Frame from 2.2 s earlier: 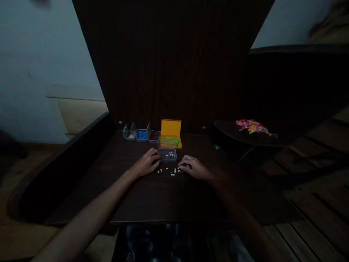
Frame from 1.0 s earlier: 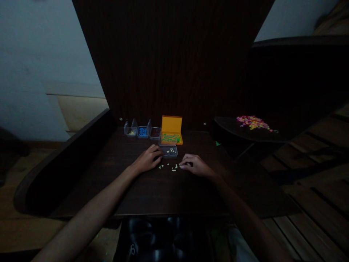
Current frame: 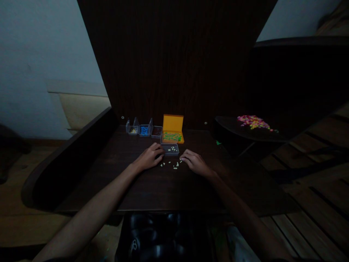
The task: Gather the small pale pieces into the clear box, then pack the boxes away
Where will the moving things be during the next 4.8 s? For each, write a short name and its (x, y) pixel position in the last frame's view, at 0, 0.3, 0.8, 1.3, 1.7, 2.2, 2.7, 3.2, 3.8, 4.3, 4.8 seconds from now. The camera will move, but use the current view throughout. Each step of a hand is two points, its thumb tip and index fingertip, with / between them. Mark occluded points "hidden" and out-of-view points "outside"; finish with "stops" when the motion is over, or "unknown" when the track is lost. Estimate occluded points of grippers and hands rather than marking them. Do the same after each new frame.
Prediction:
left hand: (163, 155)/(165, 156) (163, 155)/(165, 156) (163, 155)/(165, 156) (163, 155)/(165, 156) (163, 155)/(165, 156) (163, 155)/(165, 156) (161, 154)/(164, 148) (163, 157)/(165, 152) (166, 160)/(168, 152) (165, 159)/(167, 154) (164, 157)/(166, 154)
right hand: (182, 158)/(179, 161) (184, 158)/(178, 158) (181, 163)/(178, 160) (181, 161)/(181, 162) (183, 160)/(182, 163) (182, 156)/(182, 159) (165, 147)/(165, 147) (180, 148)/(177, 148) (184, 159)/(182, 160) (175, 149)/(174, 151) (174, 151)/(172, 153)

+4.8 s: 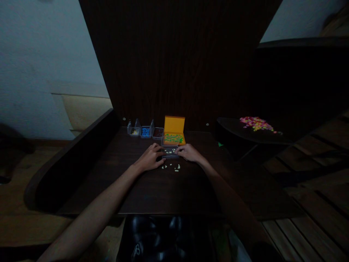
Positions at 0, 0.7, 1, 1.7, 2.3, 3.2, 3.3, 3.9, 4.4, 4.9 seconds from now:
right hand: (175, 153)/(174, 155) (181, 172)/(176, 166) (179, 170)/(176, 166) (178, 170)/(174, 167) (177, 169)/(175, 169) (179, 170)/(175, 166) (179, 169)/(176, 166) (177, 168)/(175, 167) (175, 164)/(174, 165) (168, 149)/(167, 150)

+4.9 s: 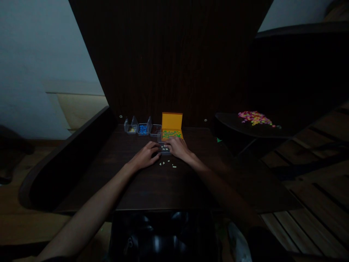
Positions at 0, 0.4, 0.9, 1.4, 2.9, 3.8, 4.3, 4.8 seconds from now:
right hand: (166, 145)/(165, 146) (167, 146)/(166, 146) (170, 145)/(166, 144) (170, 145)/(166, 146) (169, 146)/(164, 145) (172, 166)/(172, 165) (170, 162)/(168, 162) (172, 161)/(170, 161)

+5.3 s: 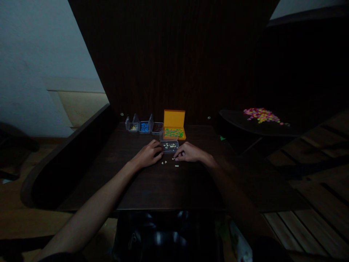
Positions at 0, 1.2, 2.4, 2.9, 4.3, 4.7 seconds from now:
right hand: (176, 160)/(173, 159) (170, 149)/(170, 148) (175, 169)/(175, 165) (167, 167)/(165, 163) (166, 167)/(162, 162) (164, 167)/(161, 161)

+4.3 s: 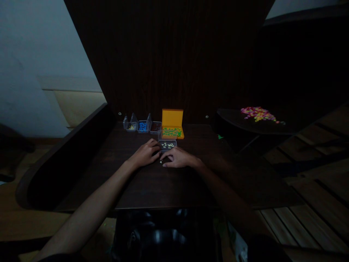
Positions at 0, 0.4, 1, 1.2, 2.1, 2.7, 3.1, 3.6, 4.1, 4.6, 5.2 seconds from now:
long pale piece: (169, 162) (169, 162) (169, 162) (169, 162) (169, 162) (169, 162) (169, 162) (169, 162) (170, 154) hidden hidden
right hand: (164, 166)/(161, 161) (162, 166)/(160, 160) (162, 163)/(159, 162) (162, 163)/(159, 162) (162, 161)/(161, 163) (170, 146)/(168, 146) (166, 148)/(163, 148) (170, 157)/(170, 156) (175, 154)/(173, 155) (174, 148)/(174, 149) (177, 136)/(175, 137)

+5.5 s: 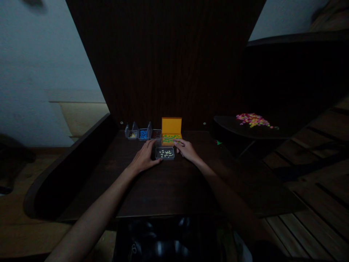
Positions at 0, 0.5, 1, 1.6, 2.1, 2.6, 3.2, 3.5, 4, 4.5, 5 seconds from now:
yellow box of green pieces: (172, 134) (172, 134) (172, 134) (172, 134) (172, 134) (172, 134) (171, 134) (171, 134) (171, 137) (172, 138) (174, 145)
left hand: (161, 159)/(158, 141) (161, 158)/(158, 139) (161, 159)/(158, 153) (162, 160)/(165, 153) (162, 160)/(166, 154) (164, 161)/(165, 155) (163, 160)/(165, 147) (165, 164)/(166, 148) (163, 165)/(166, 150) (161, 164)/(165, 150) (158, 164)/(162, 146)
right hand: (174, 142)/(172, 142) (174, 142)/(173, 147) (170, 151)/(172, 151) (169, 154)/(169, 150) (168, 155)/(169, 150) (170, 150)/(170, 147) (179, 126)/(177, 122) (176, 125)/(173, 119) (171, 128)/(170, 129) (176, 145)/(172, 143) (182, 155)/(175, 150)

